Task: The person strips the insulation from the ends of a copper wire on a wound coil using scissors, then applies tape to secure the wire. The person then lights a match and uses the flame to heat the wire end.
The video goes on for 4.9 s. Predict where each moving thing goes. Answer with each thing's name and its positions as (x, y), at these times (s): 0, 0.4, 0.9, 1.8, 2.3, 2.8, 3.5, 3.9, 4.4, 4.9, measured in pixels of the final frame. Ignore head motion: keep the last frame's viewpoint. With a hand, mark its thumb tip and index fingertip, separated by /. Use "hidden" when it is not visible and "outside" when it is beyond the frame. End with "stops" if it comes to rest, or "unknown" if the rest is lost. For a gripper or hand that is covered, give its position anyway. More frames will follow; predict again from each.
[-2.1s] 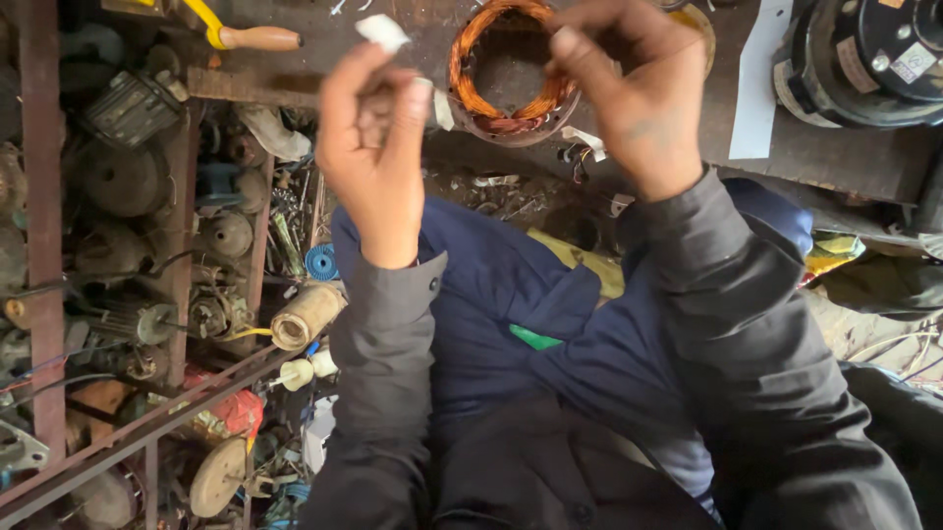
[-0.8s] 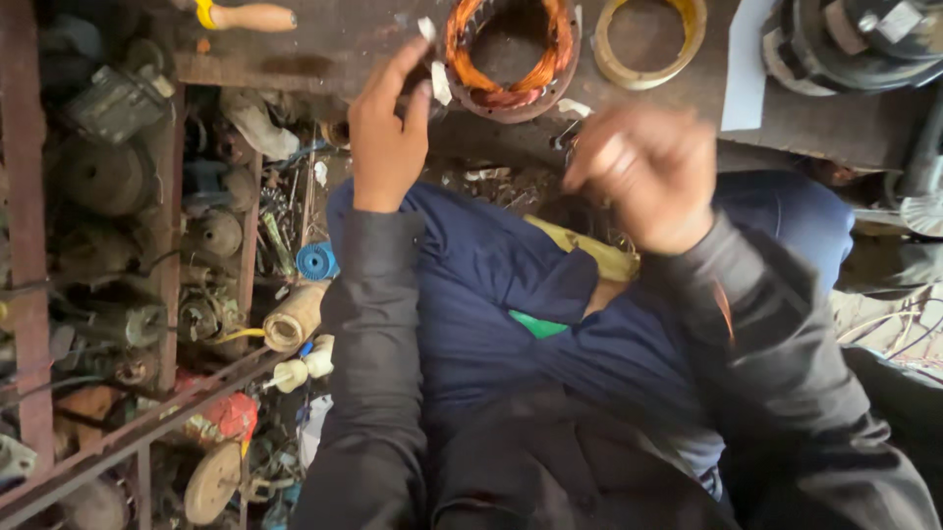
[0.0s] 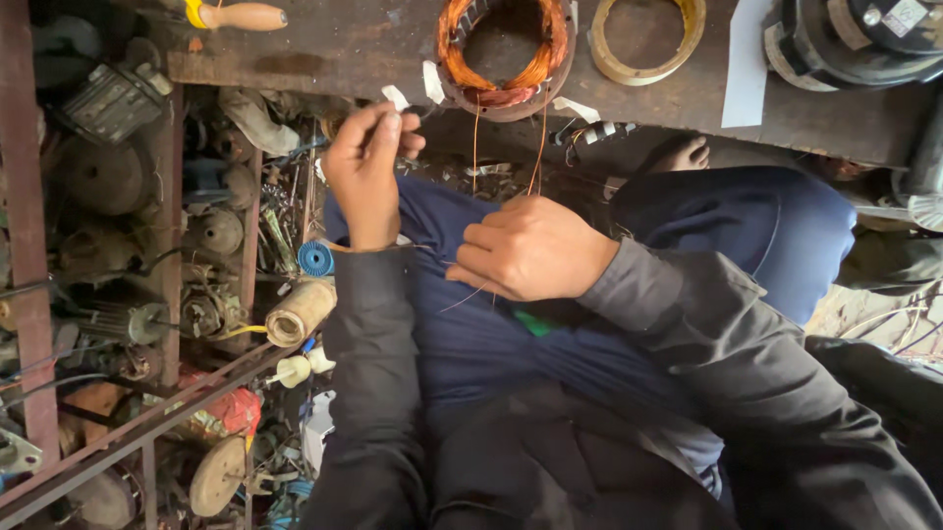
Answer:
copper-wound stator coil: (505, 47) (505, 47) (505, 47) (505, 47) (505, 47) (505, 47) (505, 47) (505, 47) (505, 47) outside
small piece of white tape: (395, 97) (411, 148) (411, 82) (475, 183) (344, 253) (143, 362) (400, 252) (409, 208) (435, 83) (405, 36)
left hand: (394, 123)/(396, 110) (411, 171)/(411, 161) (482, 173)/(421, 90) (488, 246)/(469, 184) (40, 444)/outside (235, 338)/(152, 331) (430, 276)/(399, 258) (424, 223)/(408, 213) (568, 120)/(443, 90) (514, 117)/(415, 40)
right hand: (453, 283)/(485, 263) (443, 299)/(466, 280) (414, 353)/(435, 328) (431, 437)/(396, 438) (716, 9)/outside (514, 109)/(530, 104) (530, 87)/(522, 94) outside outside outside

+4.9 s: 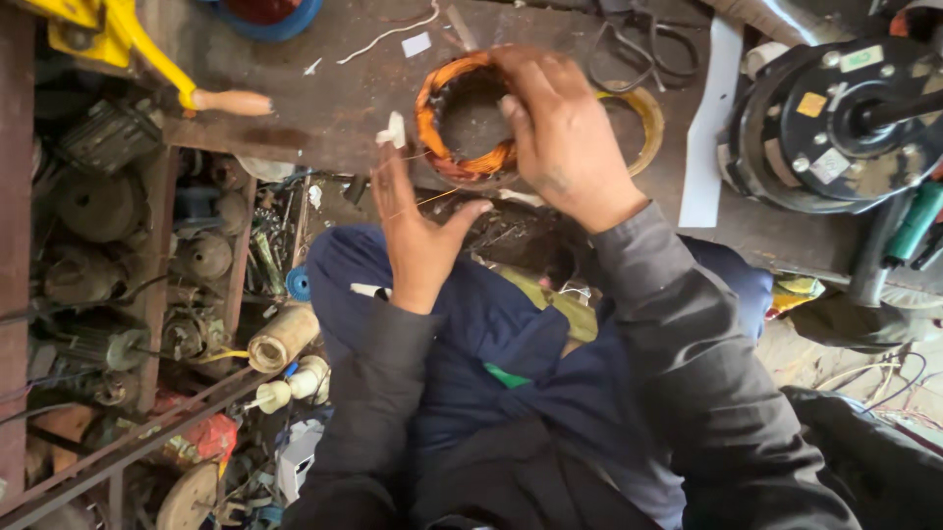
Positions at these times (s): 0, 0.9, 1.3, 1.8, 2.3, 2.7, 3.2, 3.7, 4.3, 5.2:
copper-wound stator coil: (476, 119) (465, 121) (473, 160) stops
small piece of white tape: (390, 134) (395, 181) (391, 196) hidden hidden hidden hidden hidden hidden hidden
left hand: (489, 206)/(399, 139) (460, 230)/(402, 193) (376, 206)/(387, 181) (518, 300)/(517, 291) (472, 253)/(450, 242) (475, 185)/(456, 143) (483, 185)/(474, 151) (487, 170)/(468, 144) (476, 167)/(458, 133) (473, 180)/(454, 144)
right hand: (518, 103)/(506, 52) (549, 130)/(573, 33) (540, 198)/(586, 128) (527, 228)/(525, 216) (537, 238)/(541, 229) (533, 235)/(537, 227) (524, 236)/(531, 228) stops

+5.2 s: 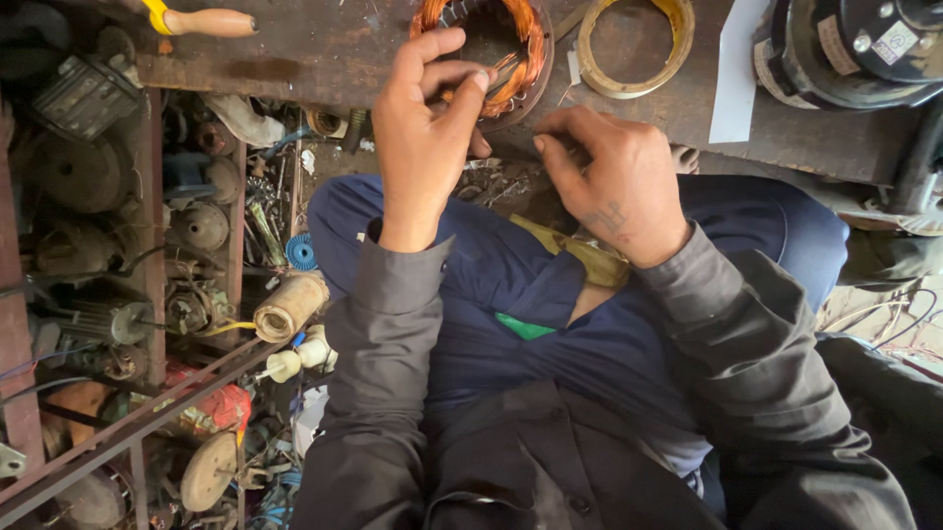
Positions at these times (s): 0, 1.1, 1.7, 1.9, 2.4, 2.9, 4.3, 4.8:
left hand: (479, 79)/(456, 36) (473, 83)/(444, 35) (470, 79)/(442, 38) (459, 81)/(430, 40) (448, 88)/(420, 57) (448, 88)/(396, 46) (448, 85)/(396, 46) (448, 85)/(406, 52)
right hand: (543, 142)/(545, 129) (543, 140)/(546, 127) (542, 142)/(547, 129) (541, 140)/(548, 128) (533, 119)/(559, 91) (511, 103)/(531, 72) (540, 54)/(550, 55) (549, 48)/(559, 50)

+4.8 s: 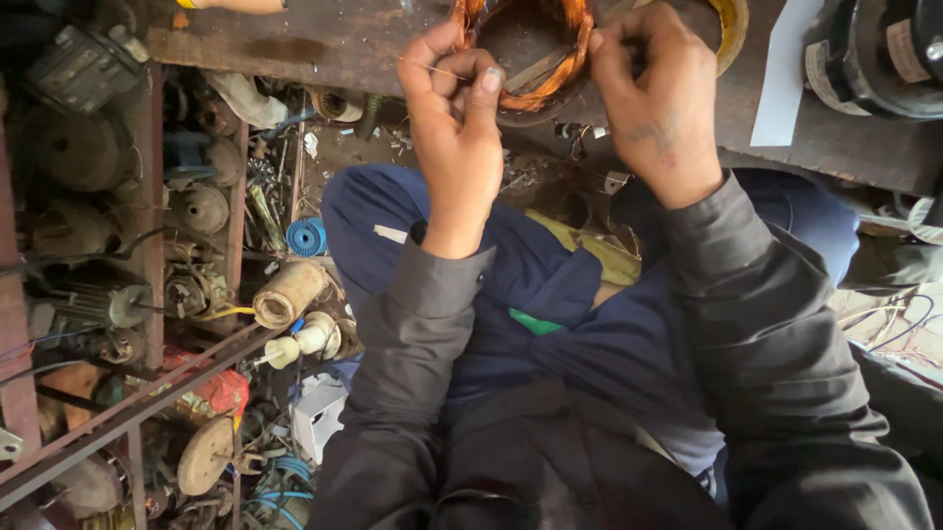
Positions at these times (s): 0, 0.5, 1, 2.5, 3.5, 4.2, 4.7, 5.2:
yellow and green 287 matchbox: hidden hidden hidden hidden hidden hidden (794, 33) (516, 249)
left hand: (493, 73)/(452, 36) (451, 93)/(437, 75) (381, 144)/(351, 130) (398, 181)/(387, 186) (409, 182)/(399, 184) (419, 167)/(408, 170) (422, 165)/(409, 168) (497, 241)/(492, 200)
right hand: (604, 39)/(613, 41) (653, 23)/(656, 29) (658, 42)/(660, 28) (755, 151)/(762, 143) (713, 84)/(711, 82) unknown

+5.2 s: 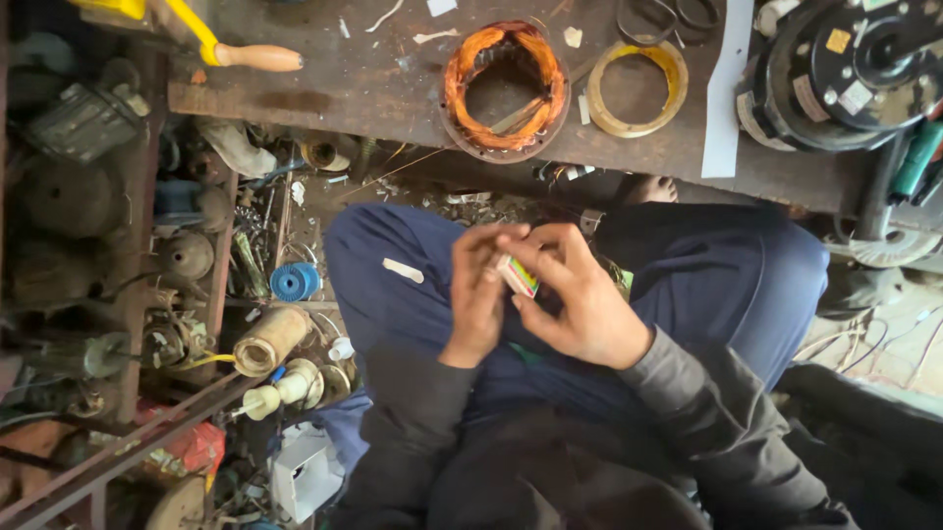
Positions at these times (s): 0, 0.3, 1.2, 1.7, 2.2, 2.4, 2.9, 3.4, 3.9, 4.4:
yellow and green 287 matchbox: (517, 275) (573, 224) (572, 208) (545, 199) (540, 199) (517, 202) (517, 205) (547, 227) (497, 234) (313, 67)
wooden matchstick: hidden hidden hidden (592, 214) (555, 232) (539, 259) (560, 245) (586, 227) (643, 196) (616, 80)
left hand: (499, 268)/(493, 233) (557, 220)/(555, 203) (562, 221)/(552, 204) (541, 210)/(526, 189) (526, 216)/(539, 184) (495, 210)/(525, 194) (483, 208)/(529, 200) (522, 235)/(533, 221) (478, 252)/(482, 236) (301, 81)/(263, 36)
right hand: (525, 297)/(513, 239) (568, 246)/(578, 208) (594, 226)/(598, 212) (598, 228)/(609, 224) (571, 245)/(575, 235) (551, 272)/(551, 256) (519, 261)/(520, 246) (595, 232)/(601, 223) (651, 203)/(664, 196) (643, 65)/(642, 59)

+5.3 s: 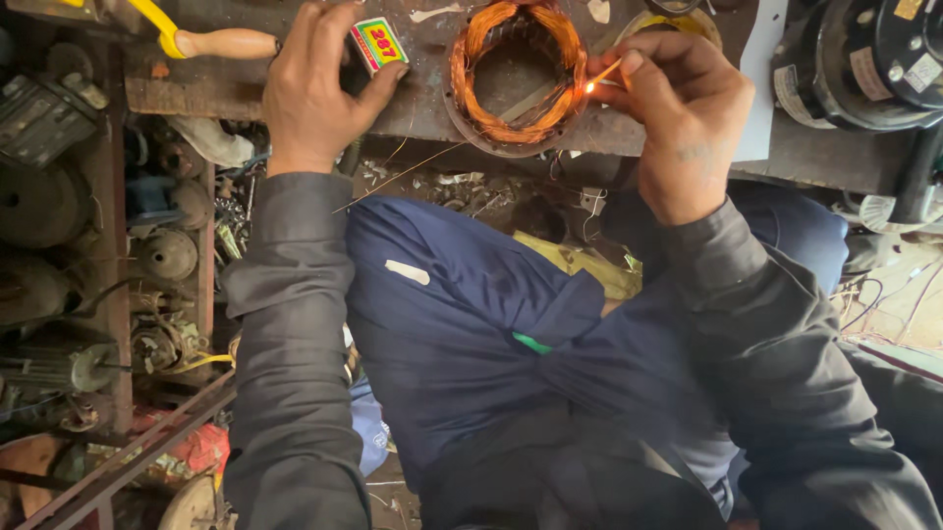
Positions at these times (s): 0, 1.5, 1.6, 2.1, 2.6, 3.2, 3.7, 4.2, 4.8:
wooden matchstick: (604, 74) (531, 104) (524, 109) (526, 106) (521, 111) (526, 109) (642, 80) (648, 142) (632, 145)
left hand: (396, 64)/(353, 12) (393, 66)/(352, 22) (392, 66)/(353, 22) (390, 67)/(355, 25) (390, 64)/(356, 29) (389, 65)/(355, 32) (387, 68)/(345, 26) (386, 65)/(350, 20) (387, 65)/(353, 28)
right hand: (636, 56)/(626, 48) (568, 112)/(563, 97) (559, 117)/(552, 99) (559, 108)/(556, 95) (550, 114)/(549, 94) (560, 115)/(553, 96) (671, 81)/(674, 65) (679, 134)/(678, 118) (661, 135)/(656, 120)

